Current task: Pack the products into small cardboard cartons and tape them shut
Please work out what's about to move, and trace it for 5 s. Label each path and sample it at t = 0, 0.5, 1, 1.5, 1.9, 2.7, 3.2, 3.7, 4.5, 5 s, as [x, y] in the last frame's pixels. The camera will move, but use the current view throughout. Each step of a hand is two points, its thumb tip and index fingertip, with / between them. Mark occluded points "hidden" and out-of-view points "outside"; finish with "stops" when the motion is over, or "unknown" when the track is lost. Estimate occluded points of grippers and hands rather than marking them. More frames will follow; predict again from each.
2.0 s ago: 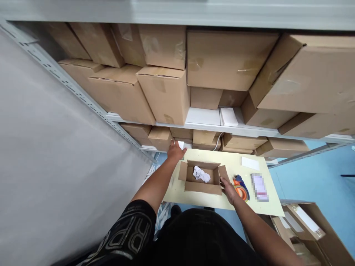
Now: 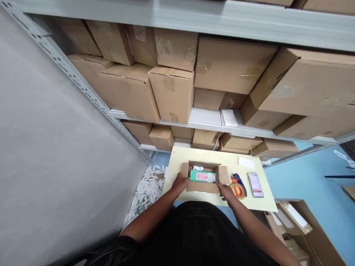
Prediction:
small brown cardboard carton: [204, 177] [204, 178] [199, 189] outside outside outside outside outside hidden outside
left hand: [189, 179]/[185, 174] [190, 178]/[191, 182] [187, 202]/[188, 201] outside unknown

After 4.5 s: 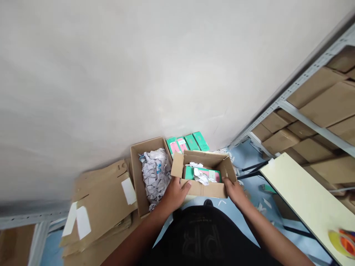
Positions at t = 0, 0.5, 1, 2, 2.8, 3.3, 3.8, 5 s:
small brown cardboard carton: [203, 174] [248, 179] [296, 189] [321, 186] [326, 185] [326, 183] [327, 184] [327, 177]
blue and orange tape dispenser: [344, 242] [344, 242] [344, 242] [344, 242] [344, 242] [344, 242] [331, 229] [327, 180]
left hand: [189, 181]/[187, 172] [242, 177]/[225, 158] unknown
right hand: [224, 177]/[221, 181] [265, 190]/[259, 195] [308, 195]/[299, 191] [338, 199]/[329, 199] [338, 212]/[338, 197] [338, 198]/[339, 200] [350, 230]/[349, 232] [344, 188]/[344, 180]

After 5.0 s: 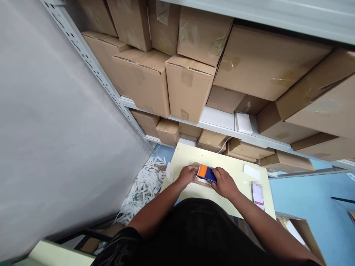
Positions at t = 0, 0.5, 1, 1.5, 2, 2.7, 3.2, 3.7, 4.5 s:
small brown cardboard carton: [202, 176] [201, 175] [203, 175] [204, 173] [212, 175] [211, 175] [209, 175] [208, 173] [208, 165]
blue and orange tape dispenser: [206, 174] [206, 173] [205, 173] [208, 172] [244, 185] [236, 197] [232, 190] [237, 189] [231, 187]
left hand: [197, 168]/[197, 171] [184, 166]/[187, 169] [191, 172]/[190, 164] [199, 181]/[199, 166] [199, 181]/[199, 166] [199, 181]/[199, 165] [196, 168]/[195, 168] [192, 169]/[194, 170] [206, 177]/[205, 178]
right hand: [215, 182]/[211, 172] [215, 182]/[210, 172] [215, 180]/[210, 171] [215, 180]/[211, 169] [252, 193]/[245, 182] [237, 197]/[235, 191] [235, 191]/[236, 187] [222, 181]/[222, 176] [234, 190]/[236, 191]

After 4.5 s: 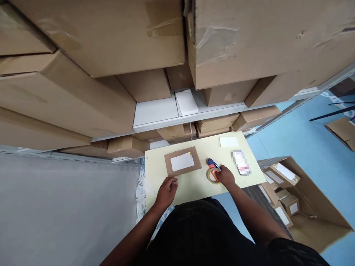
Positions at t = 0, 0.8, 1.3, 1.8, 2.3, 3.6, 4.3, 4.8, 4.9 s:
small brown cardboard carton: [183, 162] [183, 162] [183, 162] [185, 163] [179, 166] [184, 165] [174, 164] stops
blue and orange tape dispenser: [213, 171] [219, 170] [216, 181] [207, 185] [203, 177] [196, 197] [200, 164] [196, 185] [197, 180]
left hand: [176, 182]/[178, 182] [213, 164]/[211, 169] [205, 154]/[203, 154] [201, 149]/[201, 148] [172, 178]/[170, 159] [189, 181]/[181, 164] [181, 178]/[181, 159] [189, 173]/[180, 158] [189, 175]/[179, 159]
right hand: [217, 172]/[220, 171] [220, 178]/[221, 162] [217, 182]/[214, 173] [209, 185]/[205, 175] [205, 179]/[203, 171] [199, 200]/[199, 188] [201, 165]/[197, 159] [198, 187]/[197, 179] [199, 180]/[197, 174]

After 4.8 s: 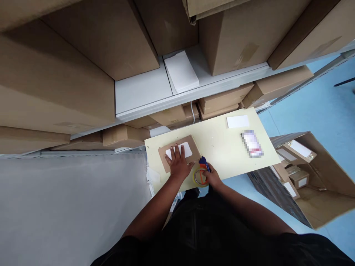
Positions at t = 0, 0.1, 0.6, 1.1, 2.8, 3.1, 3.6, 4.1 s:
blue and orange tape dispenser: [202, 172] [203, 167] [202, 147] [203, 168] [200, 179] [193, 179] [219, 158] hidden
left hand: [194, 161]/[182, 145] [193, 163]/[182, 147] [186, 173]/[182, 155] [195, 173]/[186, 156] [186, 167]/[180, 153] [184, 167]/[179, 153] [183, 165]/[180, 153] [181, 160]/[177, 151]
right hand: [204, 174]/[202, 165] [205, 167]/[203, 160] [203, 148]/[200, 141] [205, 166]/[203, 158] [201, 182]/[199, 169] [193, 182]/[190, 172] [223, 159]/[222, 153] unknown

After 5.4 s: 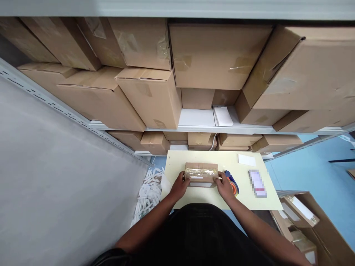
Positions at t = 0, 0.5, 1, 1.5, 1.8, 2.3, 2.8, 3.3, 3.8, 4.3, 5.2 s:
blue and orange tape dispenser: [231, 183] [231, 183] [231, 183] [229, 181] [228, 182] [212, 128] [198, 118] [195, 115] stops
white label sheet: [247, 160] [247, 160] [247, 160] [247, 160] [247, 160] [247, 160] [247, 160] [247, 160] [248, 157] [241, 157] [239, 155]
left hand: [189, 177]/[188, 172] [188, 181]/[187, 178] [184, 177]/[184, 171] [218, 170]/[219, 170] [208, 175]/[210, 175] [184, 184]/[188, 183] [180, 188]/[184, 187] [228, 172]/[230, 168] [249, 163]/[249, 161] [235, 158]/[235, 161] [249, 159]/[247, 160]
right hand: [216, 177]/[216, 173] [216, 183]/[215, 182] [215, 184]/[214, 182] [226, 188]/[227, 185] [233, 184]/[234, 183] [218, 128]/[219, 121] [202, 115]/[205, 111] [245, 201]/[244, 205] [260, 211]/[256, 209] [256, 202]/[252, 200] [250, 204]/[247, 203]

